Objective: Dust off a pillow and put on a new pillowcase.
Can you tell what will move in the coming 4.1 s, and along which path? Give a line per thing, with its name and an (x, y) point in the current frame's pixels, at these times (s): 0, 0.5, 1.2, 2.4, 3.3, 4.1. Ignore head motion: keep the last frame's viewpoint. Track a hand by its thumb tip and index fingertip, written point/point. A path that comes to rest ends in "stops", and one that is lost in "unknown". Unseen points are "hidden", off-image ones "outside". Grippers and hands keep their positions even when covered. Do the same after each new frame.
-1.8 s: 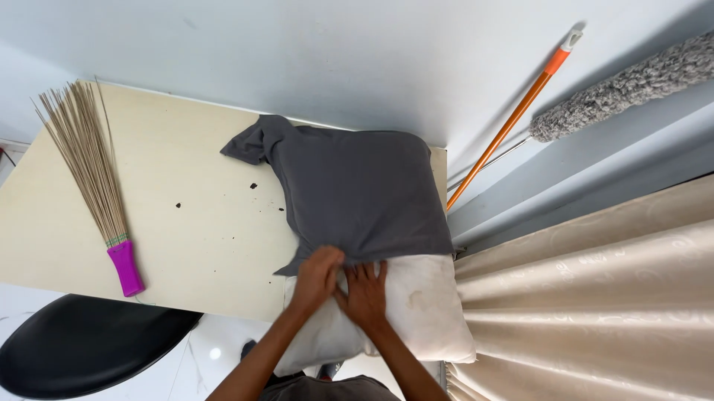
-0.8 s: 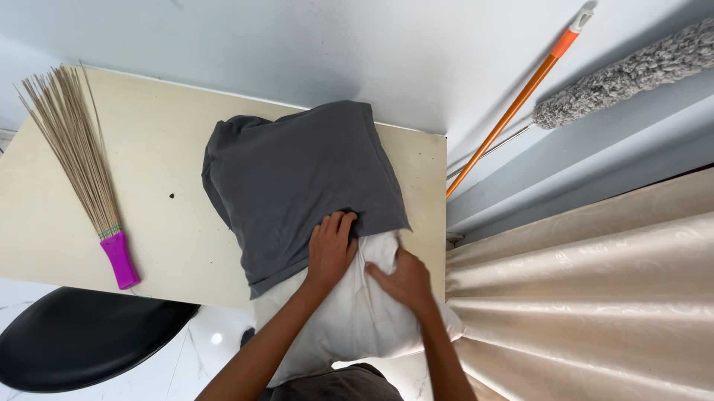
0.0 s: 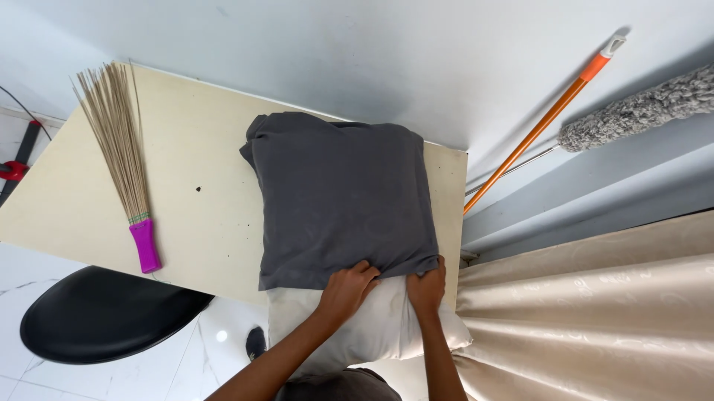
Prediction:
dark gray pillowcase: (344, 200) (344, 193) (318, 204) (322, 203) (374, 169) (342, 182)
white pillow: (370, 317) (383, 301) (401, 299) (391, 303) (389, 261) (412, 268)
left hand: (378, 283)/(375, 275) (311, 270)/(310, 263) (331, 309)/(323, 296) (372, 296)/(376, 288) (274, 261)/(273, 251) (354, 291)/(358, 285)
right hand: (412, 266)/(427, 256) (363, 298)/(378, 286) (339, 306)/(341, 287) (426, 229)/(434, 223) (340, 307)/(340, 290) (347, 268)/(358, 239)

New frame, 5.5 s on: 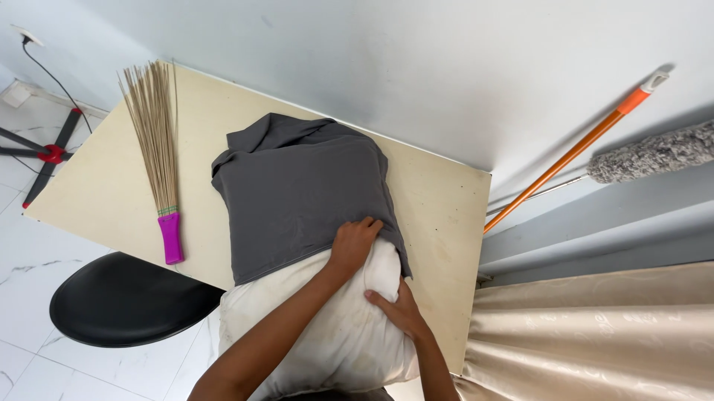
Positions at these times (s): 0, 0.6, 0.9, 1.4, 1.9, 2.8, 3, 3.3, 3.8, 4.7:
dark gray pillowcase: (309, 195) (349, 206) (330, 200) (297, 195) (287, 184) (285, 187) (307, 191) (326, 196) (334, 194) (353, 190)
white pillow: (335, 317) (342, 315) (324, 310) (339, 312) (344, 305) (337, 322) (349, 321) (334, 334) (368, 299) (392, 309)
left hand: (372, 236)/(377, 227) (338, 276)/(341, 261) (293, 254)/(295, 241) (279, 288)/(281, 283) (263, 272)/(264, 267) (354, 281)/(358, 255) (378, 261)/(381, 245) (403, 256)/(404, 251) (382, 302)/(388, 293) (279, 270)/(273, 248)
right hand: (367, 293)/(380, 269) (405, 284)/(418, 273) (387, 298)/(397, 285) (267, 281)/(282, 256) (295, 285)/(311, 268) (372, 311)/(395, 301) (402, 301)/(431, 296) (375, 296)/(383, 281) (421, 261)/(438, 247) (285, 387)/(288, 342)

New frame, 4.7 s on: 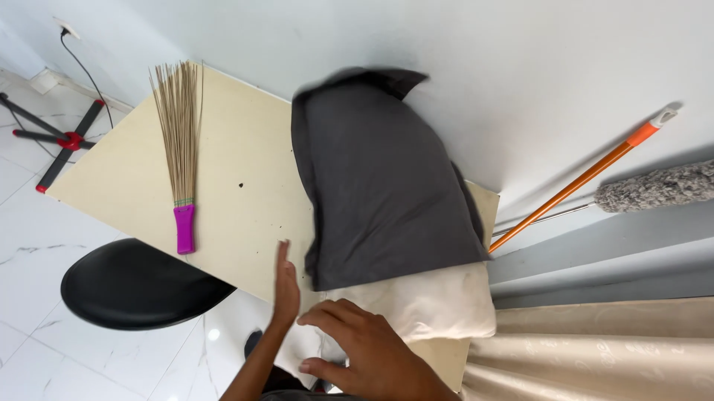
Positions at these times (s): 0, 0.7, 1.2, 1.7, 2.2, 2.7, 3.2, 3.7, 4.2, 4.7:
dark gray pillowcase: (382, 189) (389, 205) (347, 200) (347, 198) (362, 201) (357, 204) (396, 196) (355, 206) (298, 209) (272, 197)
white pillow: (407, 303) (428, 300) (404, 292) (403, 290) (384, 310) (385, 312) (331, 297) (368, 330) (386, 349) (356, 333)
left hand: (293, 263)/(289, 241) (369, 295)/(373, 293) (360, 305)/(352, 290) (403, 255)/(399, 230) (430, 259)/(432, 254) (431, 258)/(427, 257) (432, 283)/(431, 274) (295, 301)/(297, 285) (283, 333)/(285, 329) (284, 313)/(282, 283)
right hand: (303, 363)/(308, 322) (355, 298)/(366, 287) (405, 296)/(422, 283) (434, 296)/(437, 288) (420, 289)/(421, 281) (395, 305)/(402, 292) (408, 297)/(409, 286) (345, 360)/(348, 350) (315, 325)/(321, 319) (427, 362)/(428, 362)

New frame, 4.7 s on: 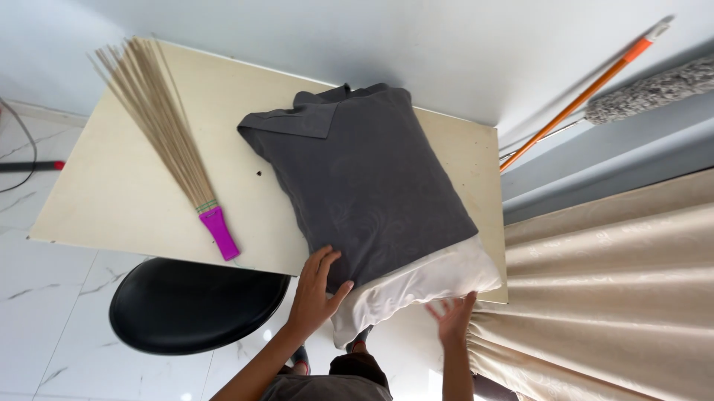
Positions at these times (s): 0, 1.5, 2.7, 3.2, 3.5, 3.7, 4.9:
dark gray pillowcase: (366, 182) (391, 166) (378, 174) (401, 171) (396, 169) (409, 176) (399, 178)
white pillow: (413, 284) (423, 261) (440, 259) (428, 271) (426, 271) (364, 285) (459, 251)
left hand: (354, 285)/(341, 260) (380, 250)/(376, 230) (373, 273)/(372, 264) (436, 227)/(432, 211) (443, 203)/(448, 197) (476, 234)/(482, 229) (440, 278)/(442, 273)
right hand: (473, 290)/(465, 291) (414, 281)/(426, 273) (460, 248)/(461, 237) (450, 251)/(453, 232) (446, 238)/(444, 220) (406, 237)/(407, 230) (399, 265)/(407, 243)

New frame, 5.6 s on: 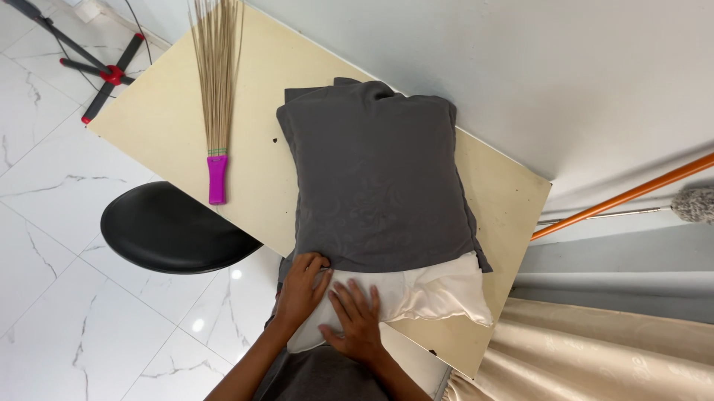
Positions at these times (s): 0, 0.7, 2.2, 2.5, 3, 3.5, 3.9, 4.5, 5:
dark gray pillowcase: (377, 180) (377, 186) (372, 181) (366, 172) (366, 189) (362, 178) (349, 170) (340, 173) (343, 175)
white pillow: (396, 292) (398, 296) (409, 286) (393, 284) (449, 299) (426, 286) (375, 286) (430, 265) (438, 273)
left hand: (328, 271)/(325, 265) (333, 282)/(328, 281) (395, 293)/(401, 256) (384, 269)/(391, 250) (410, 310)/(417, 306) (344, 277)/(350, 258) (291, 261)/(290, 244) (318, 300)/(315, 299) (403, 290)/(398, 284)
right hand: (325, 319)/(335, 292) (331, 320)/(335, 293) (403, 340)/(400, 338) (395, 294)/(403, 280) (366, 270)/(395, 245) (380, 252)/(405, 231) (324, 308)/(338, 282) (310, 294)/(319, 266) (374, 320)/(390, 304)

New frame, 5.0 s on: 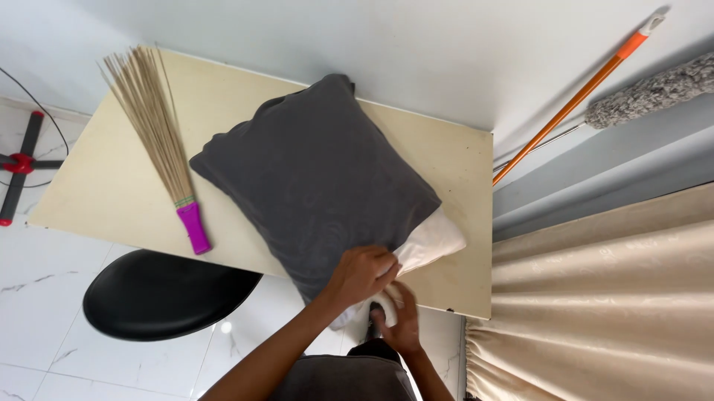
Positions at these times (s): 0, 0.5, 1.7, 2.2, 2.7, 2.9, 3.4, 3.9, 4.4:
dark gray pillowcase: (312, 184) (323, 188) (370, 171) (363, 178) (354, 177) (356, 172) (368, 126) (358, 174) (346, 173)
white pillow: (422, 245) (410, 249) (362, 274) (419, 260) (439, 257) (428, 245) (433, 239) (407, 261) (405, 252)
left hand: (398, 267)/(392, 264) (431, 207)/(426, 202) (495, 255)/(497, 250) (399, 261)/(397, 252) (395, 278)/(393, 278) (371, 265)/(363, 245) (388, 269)/(378, 233) (321, 276)/(311, 261) (354, 262)/(351, 260)
right hand: (379, 305)/(389, 286) (425, 247)/(432, 237) (431, 252)/(424, 250) (402, 265)/(394, 262) (414, 268)/(402, 263) (467, 238)/(456, 237) (428, 241)/(470, 217) (374, 323)/(375, 301) (378, 280)/(386, 275)

